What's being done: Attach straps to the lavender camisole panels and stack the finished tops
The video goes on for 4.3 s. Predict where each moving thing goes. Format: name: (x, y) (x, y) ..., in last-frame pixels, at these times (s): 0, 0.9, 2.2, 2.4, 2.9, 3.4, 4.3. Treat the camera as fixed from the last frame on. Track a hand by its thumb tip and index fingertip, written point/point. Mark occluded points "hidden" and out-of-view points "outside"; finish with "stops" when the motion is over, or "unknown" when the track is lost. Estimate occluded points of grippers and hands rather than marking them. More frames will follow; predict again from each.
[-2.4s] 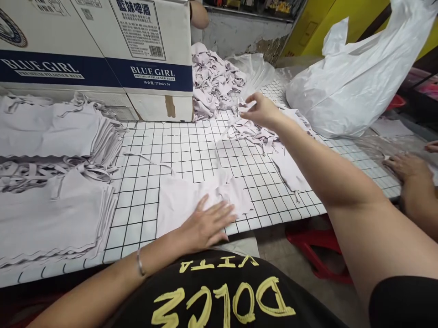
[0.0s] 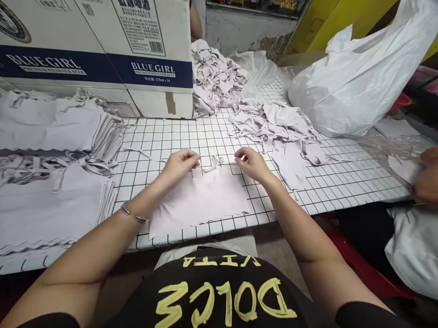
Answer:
left hand: (203, 160)/(204, 163) (230, 205)/(236, 194) (220, 157)/(226, 157) (221, 156)/(224, 155) (224, 153)/(227, 151) (221, 162)/(216, 168) (221, 183)/(218, 187)
right hand: (235, 162)/(235, 160) (225, 117)/(229, 126) (228, 181)/(223, 173) (233, 192)/(232, 189) (220, 181)/(222, 181) (228, 183)/(229, 183) (218, 178)/(223, 172)

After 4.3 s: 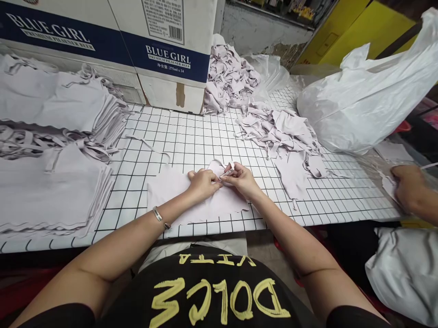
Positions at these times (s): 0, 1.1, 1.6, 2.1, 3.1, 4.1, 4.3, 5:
left hand: (223, 183)/(219, 187) (222, 185)/(219, 188) (216, 204)/(219, 186) (219, 245)/(231, 218) (196, 220)/(204, 203) (174, 162)/(163, 167) (174, 155)/(169, 156) (162, 126)/(160, 121)
right hand: (222, 178)/(227, 172) (228, 182)/(226, 180) (230, 160)/(235, 162) (204, 156)/(206, 150) (229, 153)/(234, 149) (174, 229)/(166, 201) stops

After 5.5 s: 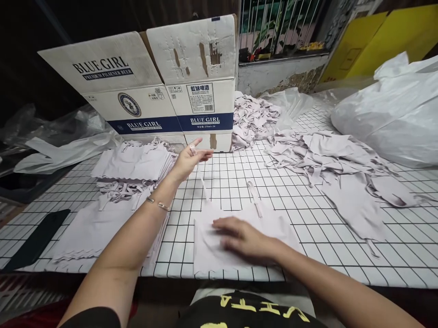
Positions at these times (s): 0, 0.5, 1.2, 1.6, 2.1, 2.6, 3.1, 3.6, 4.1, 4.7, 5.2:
lavender camisole with straps: (244, 239) (241, 241) (236, 237) (236, 240) (236, 240) (235, 236) (239, 240) (240, 241) (240, 243) (239, 238) (239, 237)
left hand: (206, 153)/(203, 139) (225, 186)/(242, 169) (221, 189)/(233, 175) (225, 203)/(227, 204) (223, 215)/(221, 221) (217, 212)/(215, 218) (225, 227)/(221, 226) (226, 227)/(224, 229) (225, 227)/(221, 231) (227, 233)/(221, 229) (220, 235)/(209, 235)
right hand: (221, 237)/(212, 223) (219, 193)/(218, 191) (226, 199)/(226, 192) (227, 199)/(231, 198) (225, 207)/(215, 202) (221, 209)/(220, 208) (227, 208)/(226, 208) (224, 221)/(224, 223) (225, 222)/(223, 225) (217, 208)/(224, 200) (206, 193)/(207, 186)

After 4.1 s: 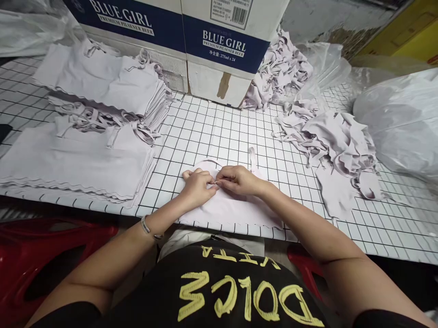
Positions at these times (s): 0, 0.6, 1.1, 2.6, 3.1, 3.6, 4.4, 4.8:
lavender camisole with straps: (231, 204) (232, 199) (232, 199) (18, 157) (33, 162) (105, 171) stops
lavender camisole with straps: hidden hidden hidden hidden hidden hidden (431, 70) (257, 184)
left hand: (219, 187)/(213, 190) (219, 193)/(213, 187) (211, 193)/(200, 191) outside (26, 143)/(28, 127) (163, 75)/(167, 68) (326, 125)/(326, 126) (221, 157)/(216, 157)
right hand: (221, 182)/(217, 185) (215, 167)/(224, 160) (204, 149)/(206, 142) (119, 156)/(118, 156) (102, 164)/(98, 148) (274, 106)/(280, 100) unknown

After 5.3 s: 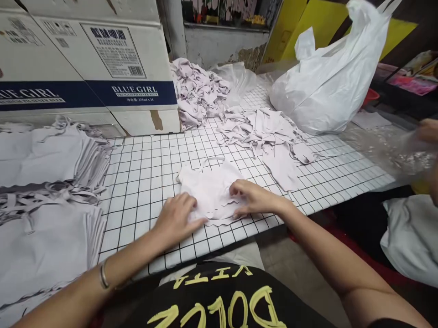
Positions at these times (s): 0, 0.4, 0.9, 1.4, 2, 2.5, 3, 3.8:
lavender camisole with straps: (212, 191) (214, 196) (210, 193) (210, 160) (185, 156) (164, 172) (195, 188) (185, 112)
left hand: (204, 210)/(196, 204) (228, 224)/(225, 198) (220, 235)/(223, 218) (193, 199)/(197, 189) (169, 146)/(167, 146) (167, 132)/(166, 135) (161, 148)/(173, 130) unknown
right hand: (233, 208)/(230, 193) (223, 168)/(224, 170) (211, 200)/(209, 201) (255, 108)/(259, 107) (222, 152)/(219, 141) (177, 163)/(176, 152) (204, 167)/(211, 163) (237, 110)/(241, 109)

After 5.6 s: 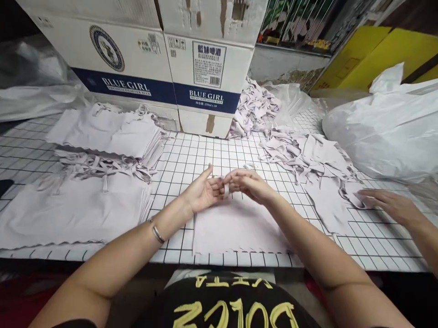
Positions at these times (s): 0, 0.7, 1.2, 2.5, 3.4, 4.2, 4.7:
lavender camisole with straps: (238, 226) (237, 227) (237, 228) (236, 229) (229, 222) (235, 224) (247, 230)
right hand: (230, 179)/(229, 178) (234, 193)/(237, 194) (232, 202)/(237, 203) (230, 207)/(234, 210) (231, 214)/(231, 200) (253, 164)/(257, 158) (276, 155)/(274, 158)

